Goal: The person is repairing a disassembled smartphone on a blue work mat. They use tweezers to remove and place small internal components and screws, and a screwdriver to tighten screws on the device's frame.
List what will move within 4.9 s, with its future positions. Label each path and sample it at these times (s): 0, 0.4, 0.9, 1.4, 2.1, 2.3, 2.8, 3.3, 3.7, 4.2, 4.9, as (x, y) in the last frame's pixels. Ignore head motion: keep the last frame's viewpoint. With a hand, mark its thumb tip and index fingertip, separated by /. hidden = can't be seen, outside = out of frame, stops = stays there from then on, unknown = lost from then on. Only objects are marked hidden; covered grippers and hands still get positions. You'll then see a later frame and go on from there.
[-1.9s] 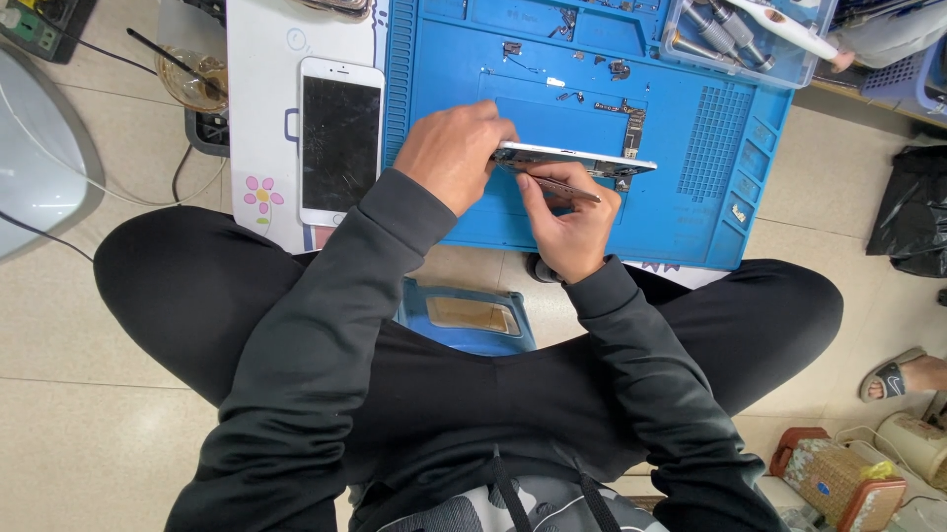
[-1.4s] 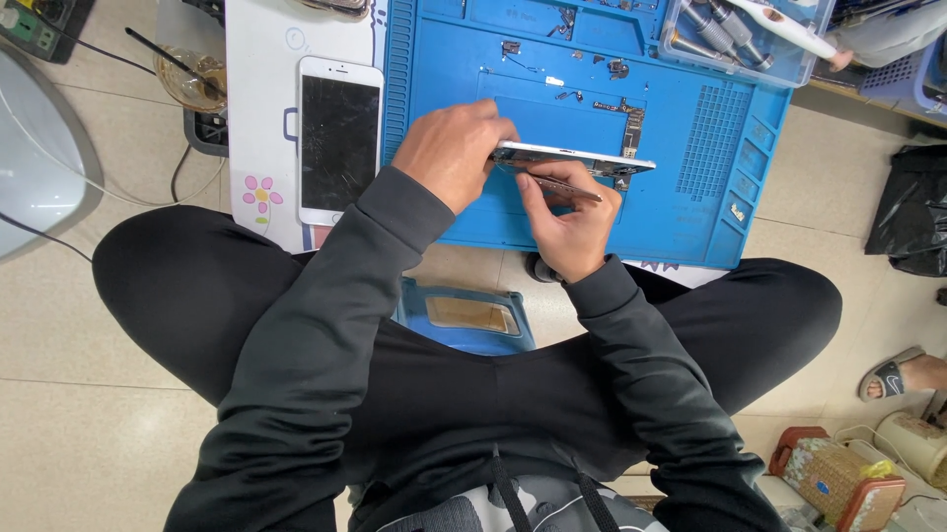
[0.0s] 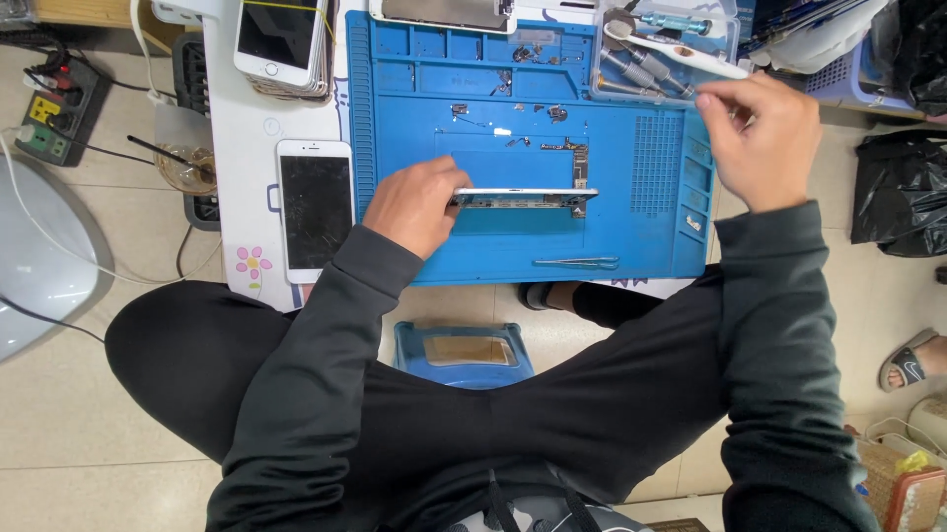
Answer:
silver phone back housing: (522, 198) (520, 199) (523, 197) (508, 196) (494, 190) (491, 189) (490, 189) (490, 189) (490, 189) (490, 189) (524, 189)
gray precision screwdriver: (656, 69) (654, 66) (693, 62) (504, 201) (494, 194) (493, 193) (493, 192) (492, 194) (492, 193) (491, 193) (472, 190)
left hand: (449, 203)/(466, 189) (450, 204)/(466, 190) (451, 202)/(465, 190) (449, 203)/(455, 196) (453, 200)/(446, 199) (453, 200)/(444, 202) (453, 199)/(442, 204) (452, 198)/(444, 202) (452, 200)/(445, 202) (452, 199)/(445, 200) (451, 195)/(448, 209)
right hand: (706, 94)/(699, 93) (678, 79)/(679, 74) (711, 51)/(721, 58) (490, 200)/(494, 207) (482, 189)/(481, 194) (481, 189)/(482, 194) (482, 189)/(483, 193) (481, 191)/(481, 195) (481, 189)/(481, 194) (480, 190)/(481, 194) (448, 189)/(469, 189)

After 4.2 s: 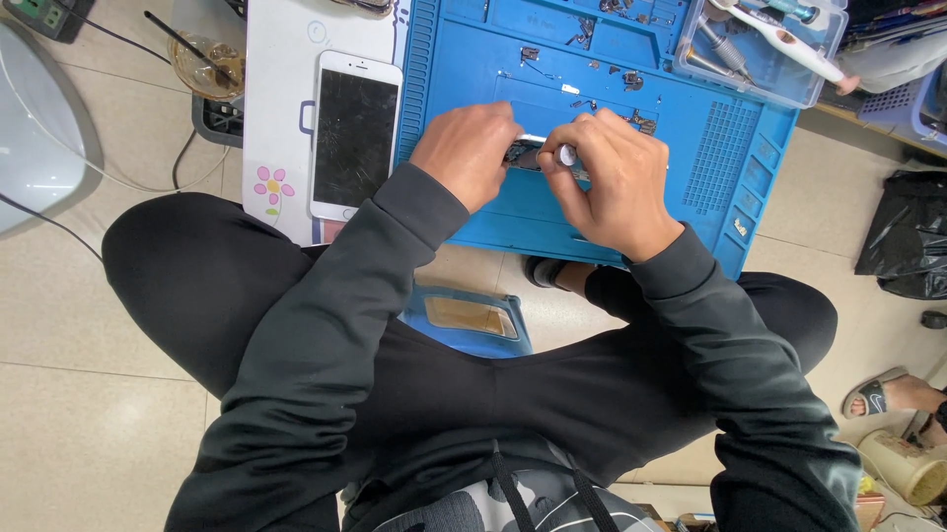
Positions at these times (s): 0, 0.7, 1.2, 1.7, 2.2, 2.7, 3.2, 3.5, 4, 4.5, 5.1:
silver phone back housing: (545, 151) (580, 158) (580, 156) (581, 156) (582, 156) (581, 157) (581, 158) (580, 157) (582, 163) (582, 158) (586, 126)
gray precision screwdriver: (561, 154) (538, 146) (523, 142) (525, 143) (526, 143) (528, 143) (526, 146) (527, 144) (711, 168) (657, 170) (654, 174)
left hand: (500, 154)/(494, 154) (497, 150)/(493, 164) (493, 144)/(489, 149) (496, 146)/(493, 147) (495, 148)/(494, 147) (497, 146)/(492, 147) (494, 147)/(493, 147) (501, 146)/(494, 148) (498, 157)/(514, 137) (501, 156)/(510, 135) (553, 99)/(557, 65)
right hand: (550, 148)/(548, 153) (512, 140)/(536, 144) (507, 133)/(525, 144) (534, 127)/(517, 136) (520, 132)/(511, 134) (512, 133)/(517, 136) (517, 129)/(508, 136) (517, 130)/(511, 137) (757, 148)/(728, 143) (631, 154)/(633, 149) (616, 165)/(611, 179)

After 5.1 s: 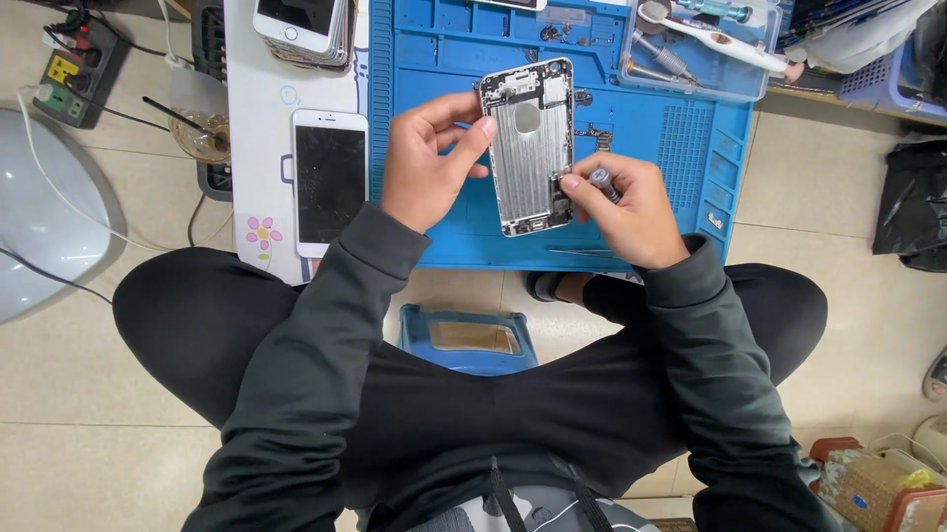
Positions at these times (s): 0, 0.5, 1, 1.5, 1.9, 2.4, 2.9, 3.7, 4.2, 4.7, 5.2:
silver phone back housing: (530, 146) (513, 176) (522, 184) (520, 201) (502, 197) (508, 197) (514, 206) (510, 208) (504, 222) (519, 218) (533, 213)
gray precision screwdriver: (602, 182) (569, 204) (571, 209) (573, 220) (560, 216) (558, 218) (561, 228) (723, 44) (686, 49) stops
left hand: (493, 127)/(494, 97) (497, 125)/(493, 117) (505, 131)/(513, 127) (496, 143)/(508, 123) (482, 151)/(467, 136) (482, 143)/(475, 132) (487, 151)/(484, 143) (494, 165)/(489, 154) (502, 161)/(492, 175) (510, 157)/(500, 165) (514, 173)/(507, 167)
right hand: (564, 178)/(565, 191) (537, 203)/(541, 225) (542, 214)/(544, 246) (555, 236)/(557, 264) (543, 230)/(539, 258) (539, 229)/(538, 254) (543, 243)/(539, 262) (728, 40)/(720, 29) (704, 67)/(705, 51) (555, 192)/(544, 161) (564, 176)/(557, 151)

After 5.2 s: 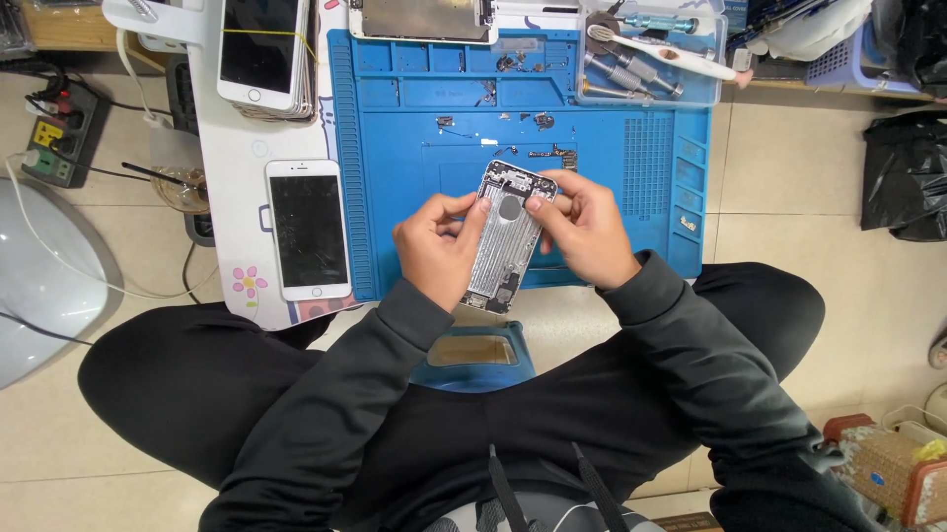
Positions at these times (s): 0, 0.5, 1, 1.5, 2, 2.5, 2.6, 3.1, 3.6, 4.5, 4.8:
metal tweezers: (562, 266) (562, 266) (562, 266) (562, 266) (575, 260) (570, 172) (565, 175) (571, 170) (555, 99) stops
left hand: (481, 204)/(475, 198) (476, 198)/(472, 197) (490, 210)/(481, 202) (467, 211)/(460, 181) (469, 207)/(462, 182) (488, 215)/(484, 188) (502, 223)/(499, 188) (515, 231)/(501, 186) stops
right hand: (530, 202)/(521, 178) (536, 188)/(520, 178) (543, 184)/(535, 201) (564, 278)/(566, 264) (576, 266)/(574, 259) (556, 179)/(561, 171) (555, 181)/(555, 171) (556, 178)/(555, 174) (530, 109)/(535, 104) (527, 105)/(533, 114) (524, 108)/(529, 113)

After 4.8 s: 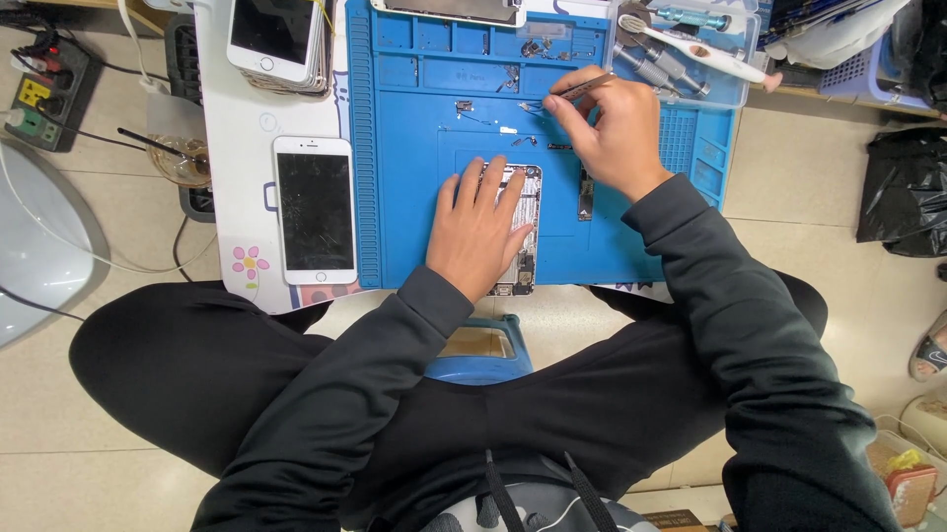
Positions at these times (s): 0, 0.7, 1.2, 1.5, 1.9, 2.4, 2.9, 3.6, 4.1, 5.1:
metal tweezers: (577, 89) (571, 90) (569, 96) (588, 126) (586, 167) (610, 172) (596, 170) (597, 169) (593, 142) (587, 141)
tiny metal phone bracket: (525, 105) (525, 105) (524, 114) (527, 144) (520, 178) (512, 176) (515, 186) (520, 187) (535, 171) (531, 172)
left hand: (533, 225)/(519, 173) (533, 224)/(519, 173) (532, 225)/(519, 172) (508, 176)/(500, 141) (512, 180)/(512, 186) (508, 179)/(516, 181) (510, 184)/(516, 184) (513, 185)/(518, 183) (512, 202)/(509, 176) (515, 203)/(516, 174)
right hand: (549, 97)/(553, 103) (543, 97)/(546, 97) (543, 100)/(553, 125) (549, 134)/(547, 137) (553, 172)/(551, 173) (593, 171)/(585, 174) (573, 168)/(568, 172) (572, 168)/(567, 172) (567, 145)/(565, 147) (562, 145)/(561, 147)

